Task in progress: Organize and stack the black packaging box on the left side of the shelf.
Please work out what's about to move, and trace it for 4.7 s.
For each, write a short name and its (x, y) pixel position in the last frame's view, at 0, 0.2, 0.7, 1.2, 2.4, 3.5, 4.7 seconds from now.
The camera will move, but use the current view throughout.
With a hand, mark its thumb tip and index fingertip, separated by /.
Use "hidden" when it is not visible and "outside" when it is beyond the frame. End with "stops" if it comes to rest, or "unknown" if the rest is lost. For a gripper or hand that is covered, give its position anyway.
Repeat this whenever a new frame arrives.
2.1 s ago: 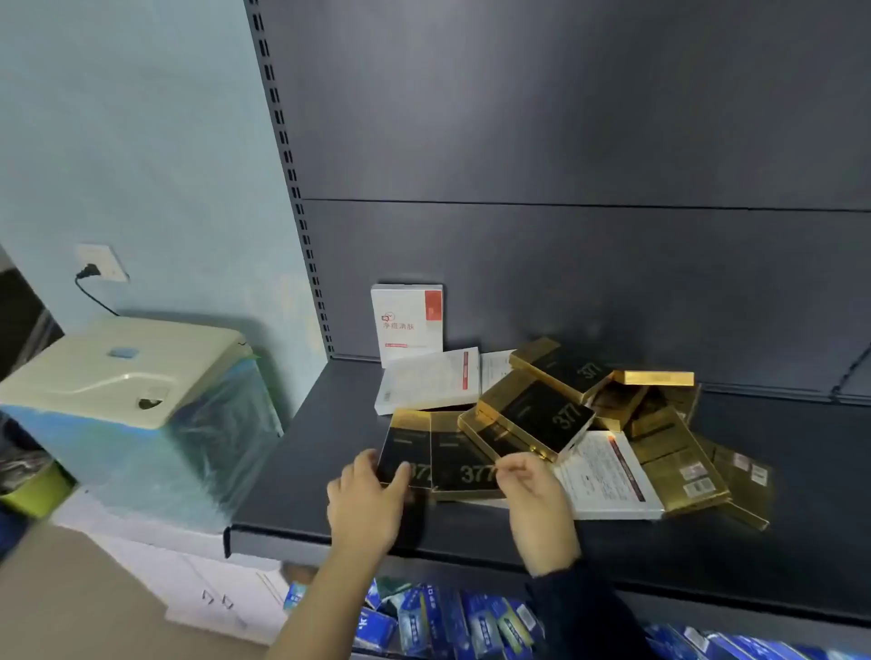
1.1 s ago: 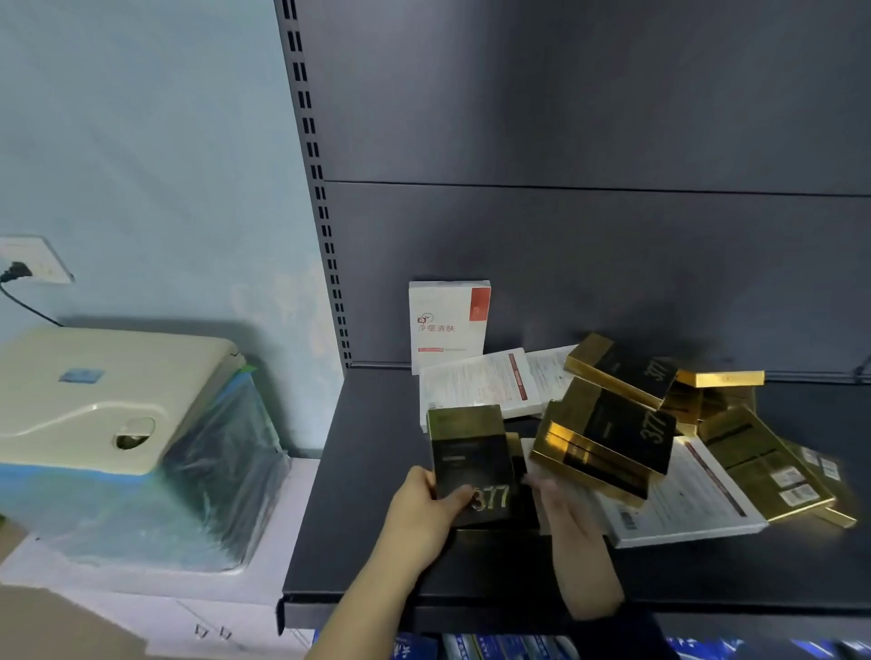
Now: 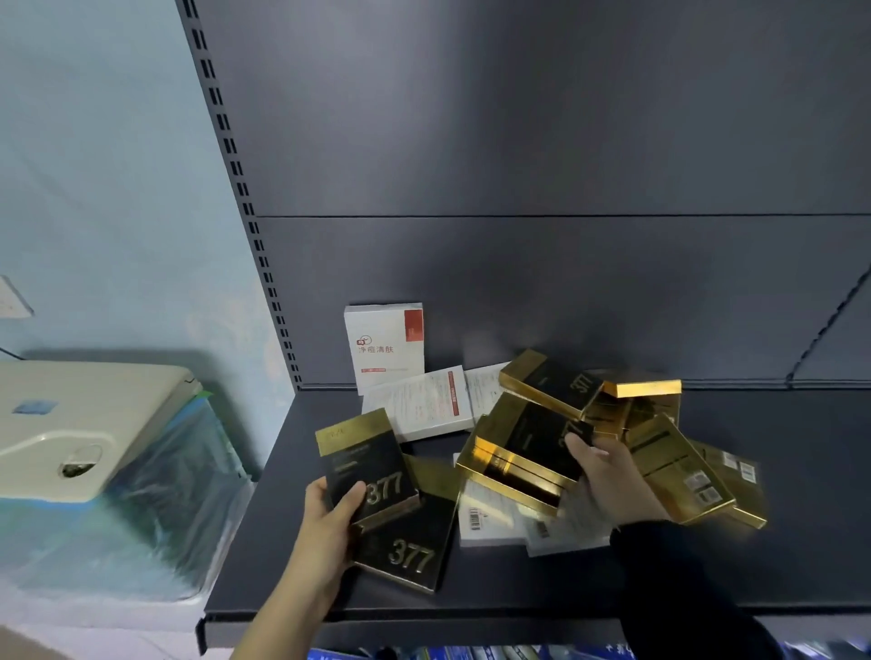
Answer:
black and gold 377 box: (367, 469) (362, 460) (373, 451) (418, 463) (381, 473) (356, 476) (337, 493)
black and gold 377 box: (533, 435) (532, 436) (540, 433) (523, 460) (469, 460) (248, 503) (248, 503)
black and gold 377 box: (508, 476) (508, 476) (508, 476) (508, 476) (525, 447) (413, 507) (399, 492)
left hand: (361, 483)/(351, 477) (358, 473)/(344, 468) (368, 467)/(353, 463) (390, 447)/(385, 426) (465, 496)/(465, 436) (411, 556)/(387, 459) (343, 539)/(348, 529)
right hand: (557, 435)/(563, 448) (553, 449)/(560, 447) (575, 446)/(593, 418) (536, 394)/(542, 400) (545, 421)/(562, 417) (413, 444)/(415, 437) (407, 430)/(409, 433)

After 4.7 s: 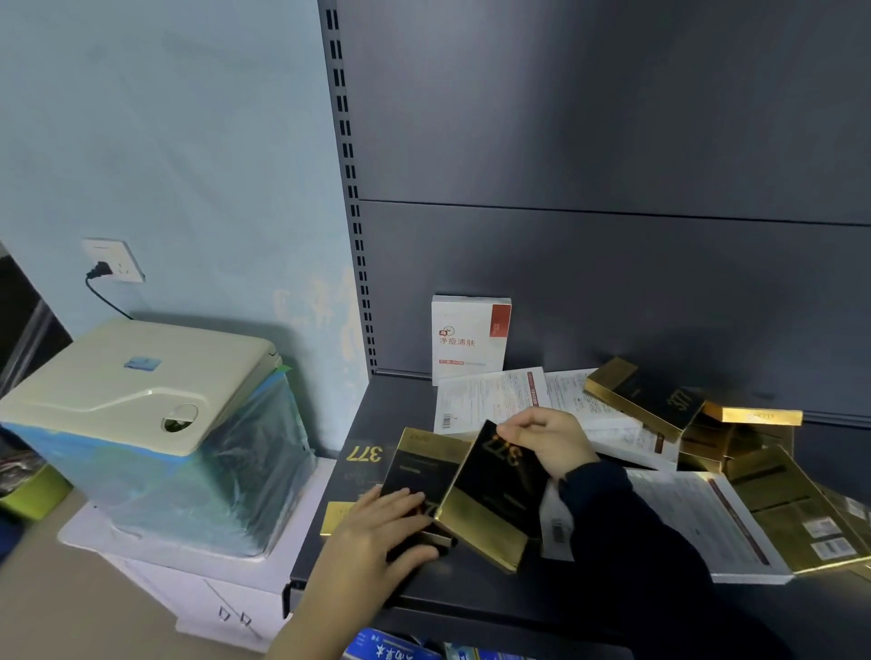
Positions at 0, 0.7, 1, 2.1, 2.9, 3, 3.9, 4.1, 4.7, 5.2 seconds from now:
black and gold 377 box: (354, 483) (354, 483) (332, 486) (403, 496) (406, 488) (397, 485) (390, 488) stops
black and gold 377 box: (493, 494) (469, 483) (476, 480) (485, 516) (515, 495) (511, 496) (507, 519) stops
black and gold 377 box: (644, 397) (644, 397) (644, 397) (644, 397) (644, 397) (644, 397) (639, 393) (637, 392) (540, 427) (395, 472)
black and gold 377 box: (753, 414) (753, 414) (753, 414) (753, 414) (753, 414) (753, 414) (753, 414) (753, 414) (753, 414) (734, 405)
left hand: (434, 532)/(432, 522) (311, 479)/(311, 483) (318, 498)/(317, 515) (443, 432)/(439, 428) (421, 463)/(443, 444) (442, 464)/(457, 444) (489, 483)/(500, 445) (527, 449)/(520, 408) (539, 422)/(538, 420) (391, 464)/(390, 429)
right hand: (495, 429)/(498, 433) (465, 469)/(490, 433) (472, 465)/(502, 434) (503, 542)/(437, 490) (496, 527)/(521, 455) (477, 493)/(530, 441) (667, 421)/(669, 394) (662, 412)/(656, 419) (757, 437)/(761, 423) (772, 398)/(772, 423)

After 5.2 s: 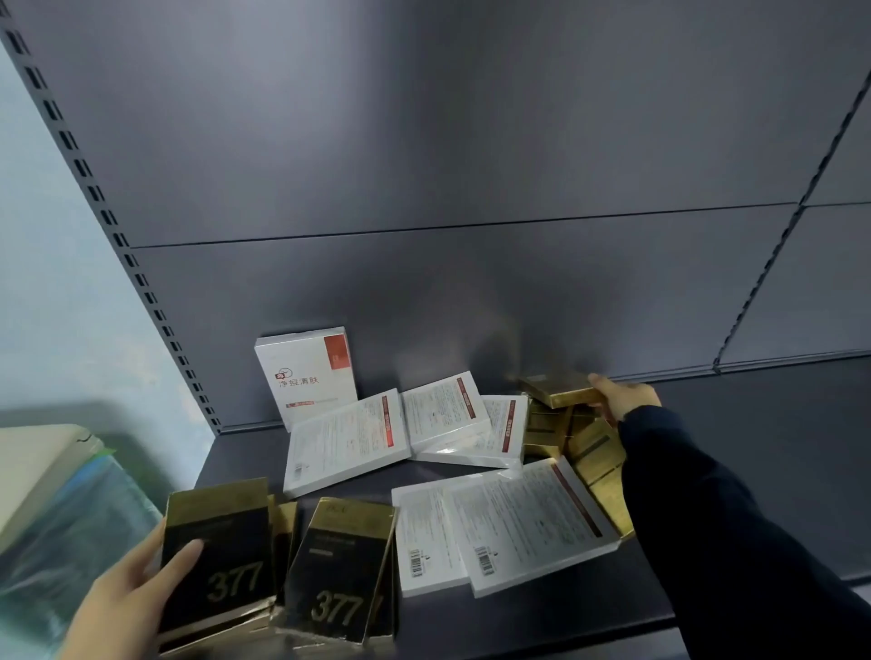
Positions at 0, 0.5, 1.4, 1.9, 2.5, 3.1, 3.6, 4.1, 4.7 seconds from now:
black and gold 377 box: (218, 558) (239, 551) (198, 576) stops
black and gold 377 box: (563, 388) (537, 391) (318, 507) (340, 589) (311, 580) (281, 654) (281, 654) (281, 654) hidden
black and gold 377 box: (604, 469) (604, 469) (604, 469) (604, 469) (604, 469) (613, 477) (418, 472) (348, 527) (341, 538)
left hand: (208, 551)/(202, 510) (236, 550)/(193, 516) (344, 489)/(354, 473) (359, 530)/(371, 516) (346, 576)/(307, 527) (345, 618)/(353, 511) (425, 471)/(428, 456) (340, 525)/(333, 482) (344, 534)/(352, 493)
right hand: (590, 376)/(594, 398) (568, 387)/(572, 385) (386, 513)/(392, 483) (397, 455)/(405, 433) (386, 528)/(385, 490) (616, 476)/(628, 481) (417, 538)/(401, 480) (375, 530)/(389, 483) (490, 452)/(503, 438)

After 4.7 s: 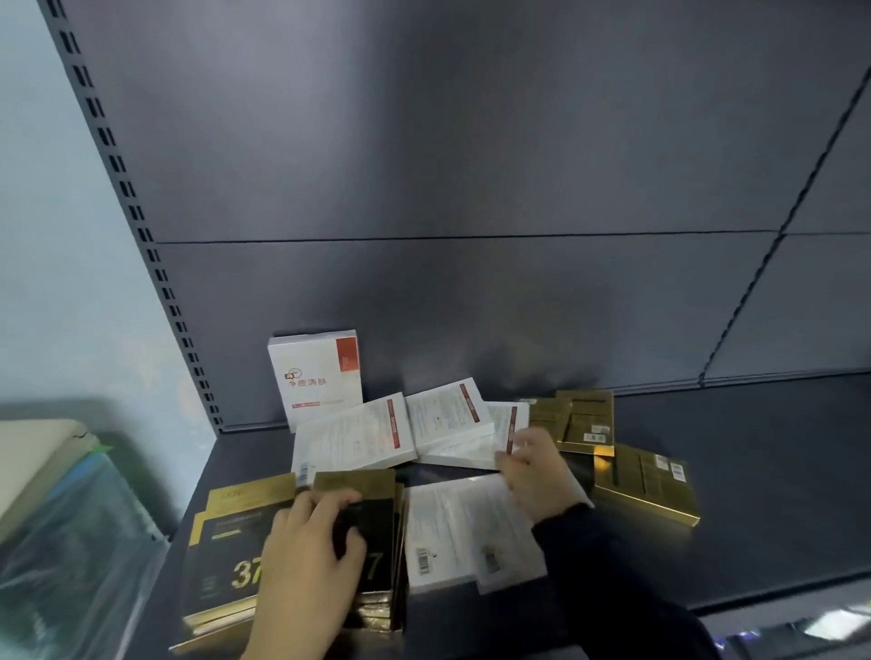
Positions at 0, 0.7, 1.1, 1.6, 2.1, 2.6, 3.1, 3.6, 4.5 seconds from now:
black and gold 377 box: (355, 533) (352, 553) stops
black and gold 377 box: (548, 419) (547, 401) (413, 444) (361, 474) (221, 548) (249, 541) stops
black and gold 377 box: (585, 420) (585, 420) (585, 420) (585, 420) (585, 420) (581, 420) (522, 393) (377, 449) (386, 479)
black and gold 377 box: (648, 483) (648, 483) (648, 483) (648, 483) (648, 483) (648, 483) (648, 483) (648, 483) (629, 435)
left hand: (355, 532)/(363, 491) (363, 515)/(377, 492) (348, 423)/(407, 435) (339, 511)/(344, 480) (203, 557)/(191, 568) (289, 523)/(287, 488) (404, 519)/(421, 479) (362, 453)/(367, 422) (364, 475)/(375, 456)
right hand: (494, 455)/(506, 442) (564, 392)/(583, 383) (469, 444)/(476, 427) (397, 452)/(396, 411) (435, 450)/(428, 438) (592, 432)/(604, 429) (528, 420)/(537, 404) (414, 482)/(414, 457) (602, 425)/(633, 411)

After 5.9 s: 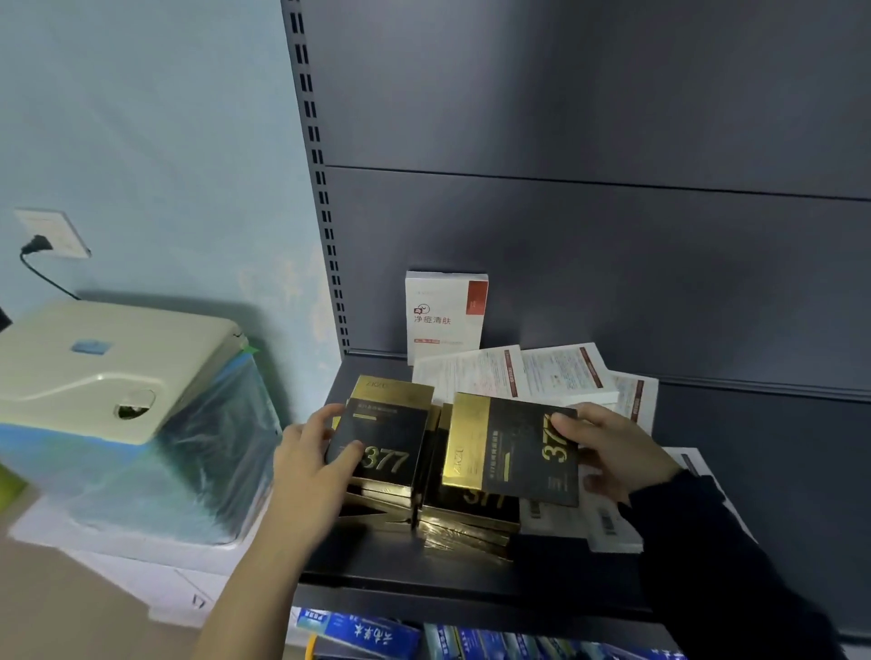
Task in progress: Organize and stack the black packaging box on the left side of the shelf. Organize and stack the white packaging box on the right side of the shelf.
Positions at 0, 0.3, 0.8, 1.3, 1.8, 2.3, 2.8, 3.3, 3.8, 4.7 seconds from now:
black and gold 377 box: (512, 448) (505, 443) (475, 466) (485, 469) stops
white box with red label: (653, 501) (653, 501) (653, 501) (695, 499) (734, 483) (756, 433) (703, 411) (774, 398) (834, 401) outside
white box with red label: (553, 517) (553, 517) (553, 517) (553, 517) (553, 517) (623, 523) (651, 485) (797, 460) (815, 476) outside
left hand: (368, 444)/(356, 408) (361, 444)/(348, 407) (394, 412)/(403, 375) (646, 457)/(662, 427) (650, 548)/(653, 484) (614, 421)/(620, 433) (554, 424)/(550, 410) (595, 409)/(585, 395) (607, 412)/(600, 402) (638, 515)/(661, 492)
right hand: (547, 418)/(556, 433) (534, 454)/(530, 452) (491, 469)/(510, 458) (670, 471)/(679, 446) (730, 526)/(714, 469) (640, 556)/(624, 444) (682, 525)/(639, 444) (796, 447)/(736, 449) (745, 429)/(754, 454) (710, 430)/(692, 427)

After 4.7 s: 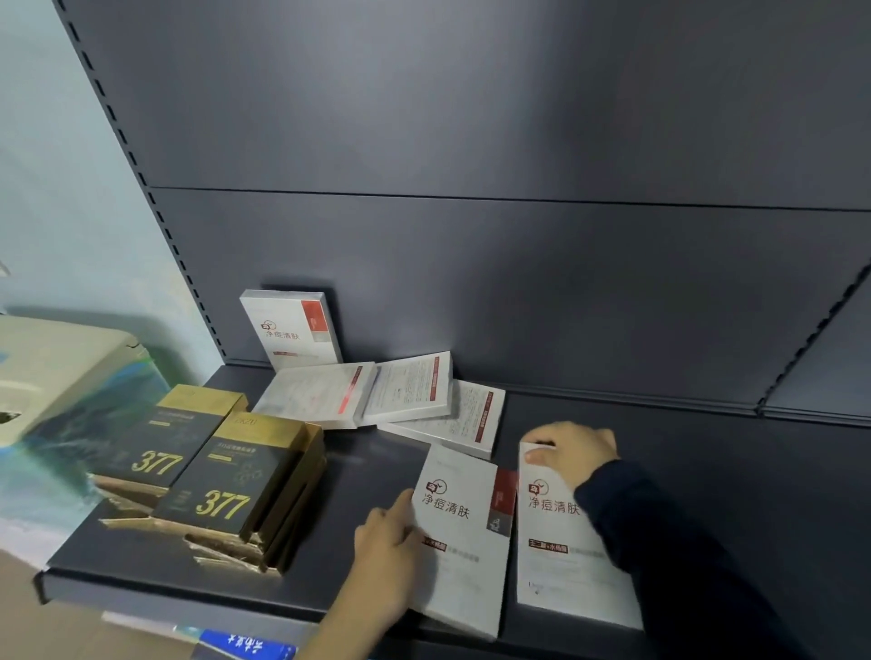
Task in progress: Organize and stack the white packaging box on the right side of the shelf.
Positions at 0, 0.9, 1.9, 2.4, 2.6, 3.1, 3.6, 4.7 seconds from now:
white box with red label: (460, 539) (425, 537) stops
white box with red label: (410, 388) (426, 344) (490, 531) (490, 542) (490, 542) (490, 542) (449, 473) (445, 476)
white box with red label: (463, 418) (463, 418) (472, 410) (482, 370) (564, 404) (572, 452) (566, 536) (564, 537)
left hand: (411, 528)/(442, 505) (414, 331)/(407, 336) (431, 408)/(420, 403) (458, 377)/(457, 359) (541, 460)/(562, 422) (519, 473)/(510, 444) (418, 422)/(381, 388) (306, 314)/(299, 286)
right hand: (528, 443)/(519, 440) (559, 446)/(557, 437) (518, 454)/(532, 457) (548, 392)/(521, 398) (615, 361)/(543, 385) (603, 447)/(583, 431) (605, 494)/(600, 496) (601, 526)/(605, 515)

